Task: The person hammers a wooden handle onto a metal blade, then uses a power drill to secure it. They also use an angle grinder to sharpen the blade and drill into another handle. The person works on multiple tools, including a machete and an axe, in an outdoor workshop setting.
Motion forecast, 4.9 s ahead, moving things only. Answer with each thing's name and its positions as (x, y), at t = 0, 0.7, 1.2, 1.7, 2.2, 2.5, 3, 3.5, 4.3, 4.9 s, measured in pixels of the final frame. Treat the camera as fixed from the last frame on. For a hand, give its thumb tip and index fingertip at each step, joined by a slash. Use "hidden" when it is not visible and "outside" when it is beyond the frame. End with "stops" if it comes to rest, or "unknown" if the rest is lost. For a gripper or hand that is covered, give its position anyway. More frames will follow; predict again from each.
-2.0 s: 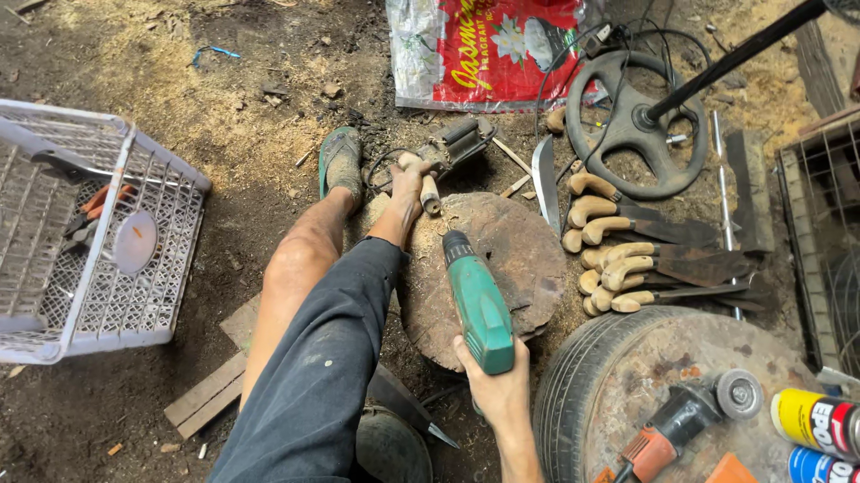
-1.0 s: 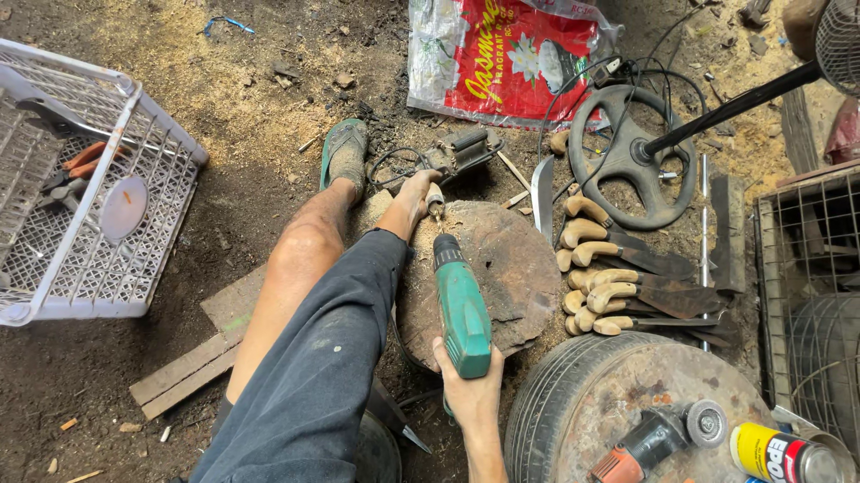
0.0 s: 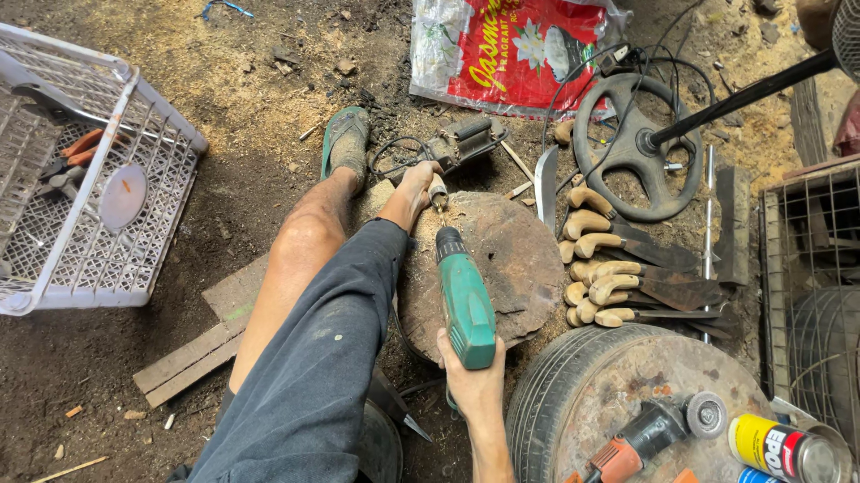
green power drill: (464, 299) (460, 301) (456, 298) (450, 295) (451, 290) (446, 291) (453, 291) (454, 288) (466, 292) (470, 299)
right hand: (440, 334)/(457, 337) (436, 336)/(458, 334) (431, 336)/(458, 329) (427, 335)/(458, 320) (425, 328)/(451, 319) (422, 330)/(453, 320) (426, 329)/(456, 324) (428, 325)/(456, 310) (429, 327)/(451, 317) (436, 337)/(446, 319)

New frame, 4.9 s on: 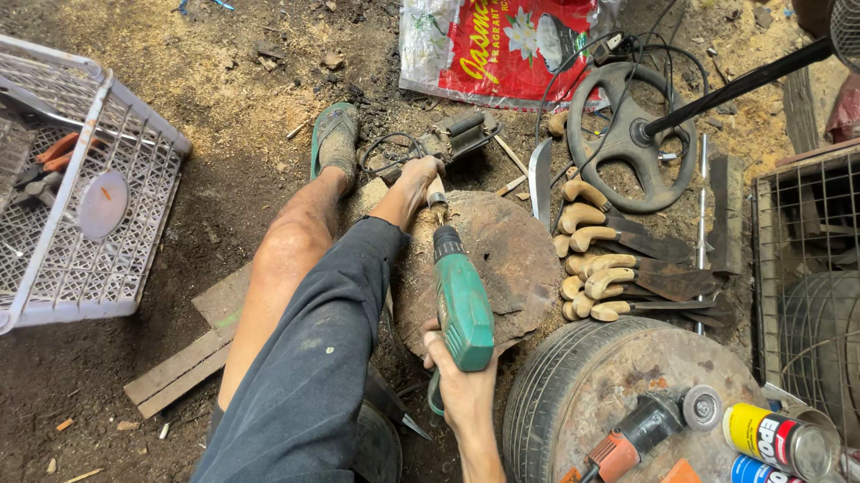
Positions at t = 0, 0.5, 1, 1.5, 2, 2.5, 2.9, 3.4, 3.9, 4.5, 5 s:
green power drill: (462, 299) (492, 304) (488, 297) (471, 289) (457, 288) (447, 285) (460, 284) (691, 350) outside (600, 468) (575, 404)
wooden handle with metal ferrule: (434, 186) (433, 188) (436, 189) (434, 190) (433, 189) (433, 184) (439, 184) (470, 92) (530, 145) (467, 204) (475, 193)
left hand: (444, 170)/(437, 167) (445, 167)/(440, 160) (447, 168)/(441, 157) (445, 171)/(443, 158) (445, 162)/(441, 151) (447, 160)/(440, 153) (451, 149)/(452, 145) (458, 71)/(471, 69) (553, 151)/(545, 117) (484, 196)/(479, 183) (485, 167)/(474, 165)
right hand: (429, 339)/(439, 320) (461, 345)/(470, 318) (457, 337)/(468, 317) (439, 329)/(452, 315) (426, 323)/(435, 318) (424, 329)/(445, 319) (440, 311)/(464, 303) (611, 400)/(612, 368) outside outside/(562, 471) (526, 446)/(540, 404)

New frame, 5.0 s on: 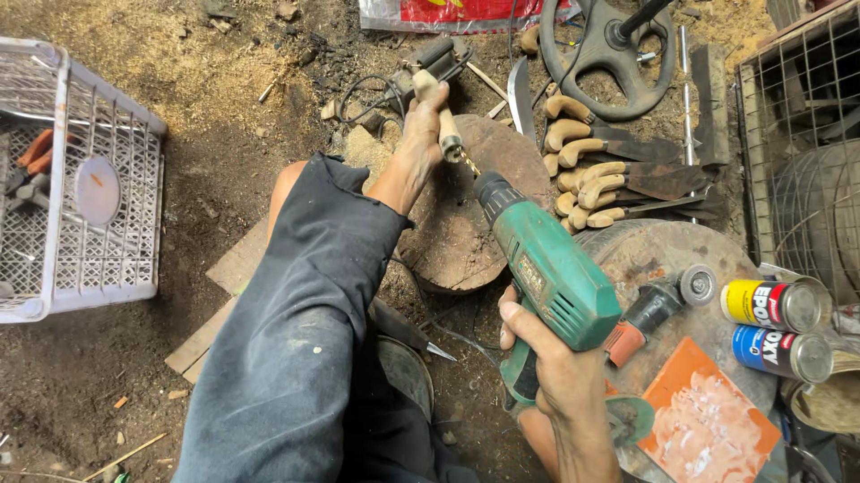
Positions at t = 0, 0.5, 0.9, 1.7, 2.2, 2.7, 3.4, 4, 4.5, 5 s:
green power drill: (547, 264) (539, 262) (535, 267) (499, 250) (508, 249) (497, 270) (503, 260) (493, 255) stops
wooden handle with metal ferrule: (441, 118) (448, 125) (448, 120) (456, 127) (464, 126) (446, 96) (430, 115) (436, 121) stops
left hand: (444, 87)/(434, 90) (441, 89)/(444, 104) (442, 86)/(452, 98) (468, 97)/(466, 104) (473, 91)/(474, 96) (458, 67)/(459, 81) (435, 82)/(437, 93) (428, 89)/(435, 101) stops
right hand: (508, 309)/(516, 273) (497, 307)/(508, 270) (491, 309)/(502, 276) (464, 292)/(469, 290) (465, 291)/(477, 268) (457, 313)/(463, 294) (472, 303)/(477, 286) (461, 296)/(467, 284) stops

